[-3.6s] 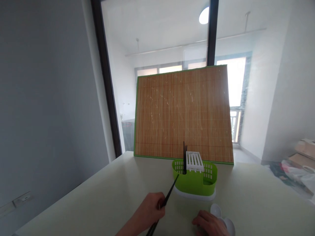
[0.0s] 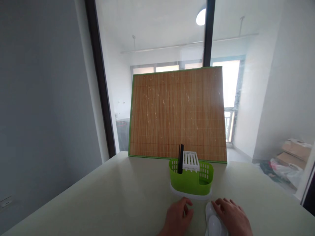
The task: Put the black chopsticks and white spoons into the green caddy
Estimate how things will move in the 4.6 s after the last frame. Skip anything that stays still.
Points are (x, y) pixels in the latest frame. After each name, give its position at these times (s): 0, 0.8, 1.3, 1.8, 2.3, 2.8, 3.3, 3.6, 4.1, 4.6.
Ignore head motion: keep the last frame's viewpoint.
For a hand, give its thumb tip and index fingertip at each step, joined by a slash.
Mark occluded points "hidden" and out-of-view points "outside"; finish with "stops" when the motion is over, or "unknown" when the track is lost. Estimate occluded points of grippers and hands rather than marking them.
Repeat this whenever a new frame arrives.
white spoon: (209, 211) (190, 198) (184, 187) (175, 157) (176, 161) stops
white spoon: (215, 226) (215, 226) (215, 226) (215, 226) (215, 226) (215, 226) (199, 207) (193, 206) (188, 198) (175, 154)
left hand: (191, 212)/(192, 207) (185, 189)/(186, 189) (180, 181)/(181, 180) (172, 151)/(172, 151) (175, 157)/(173, 153) (202, 210)/(200, 199) (195, 197)/(197, 200) (187, 196)/(189, 194) (181, 192)/(185, 188) (172, 148)/(172, 145)
right hand: (213, 203)/(216, 209) (201, 210)/(200, 203) (195, 220)/(193, 215) (197, 216)/(195, 213) (198, 215)/(196, 213) (207, 208)/(204, 203) (203, 208)/(202, 196) (194, 219)/(196, 224) (195, 222)/(191, 211) (201, 215)/(197, 211)

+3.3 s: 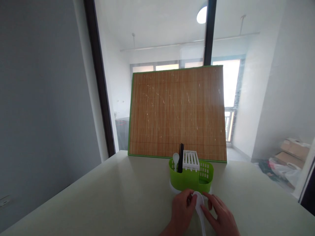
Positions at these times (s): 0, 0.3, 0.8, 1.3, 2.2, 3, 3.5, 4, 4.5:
white spoon: (199, 206) (194, 205) (189, 198) (175, 153) (176, 159) stops
white spoon: hidden (226, 225) (226, 225) hidden hidden (214, 220) (195, 207) (188, 201) (168, 177)
left hand: (195, 196)/(196, 199) (187, 196)/(189, 193) (182, 191)/(185, 187) (173, 147)/(172, 145) (174, 156)/(173, 150) (184, 204)/(187, 203) (185, 205)/(188, 202) (186, 209)/(187, 197) (165, 177)/(165, 174)
right hand: (203, 207)/(202, 195) (194, 218)/(196, 223) (195, 221)/(191, 211) (201, 214)/(197, 210) (202, 212)/(198, 210) (212, 213)/(215, 220) (204, 201)/(199, 191) (194, 201)/(188, 192) (194, 205)/(190, 195)

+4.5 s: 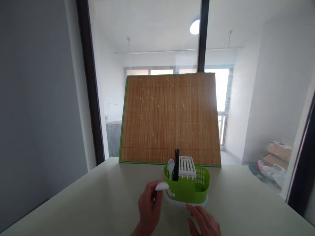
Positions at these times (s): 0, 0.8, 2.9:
white spoon: (164, 188) (170, 166) (171, 168)
left hand: (160, 187)/(160, 184) (167, 163)/(168, 159) (169, 198)/(168, 205)
right hand: (192, 218)/(188, 206) (191, 216)/(185, 214) (191, 215)/(186, 212)

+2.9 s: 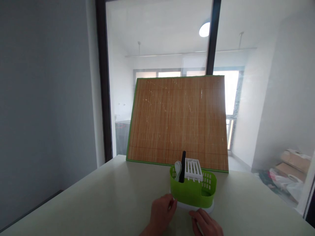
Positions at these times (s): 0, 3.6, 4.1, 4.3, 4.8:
right hand: (197, 218)/(191, 214) (218, 222)/(222, 231) (218, 223)/(222, 230) (218, 223)/(222, 230) (219, 223)/(220, 227)

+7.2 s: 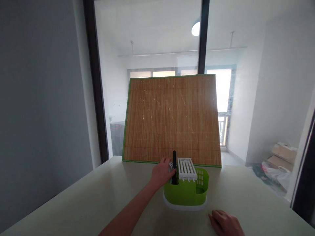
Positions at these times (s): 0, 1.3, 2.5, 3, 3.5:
white spoon: (171, 169) (161, 158) hidden hidden hidden
white spoon: (170, 169) (160, 159) hidden hidden hidden
white spoon: (170, 169) (159, 159) hidden hidden hidden
left hand: (174, 169)/(171, 161) (161, 146)/(158, 146) (99, 202)/(96, 201) (154, 162)/(152, 161) (178, 161)/(178, 162)

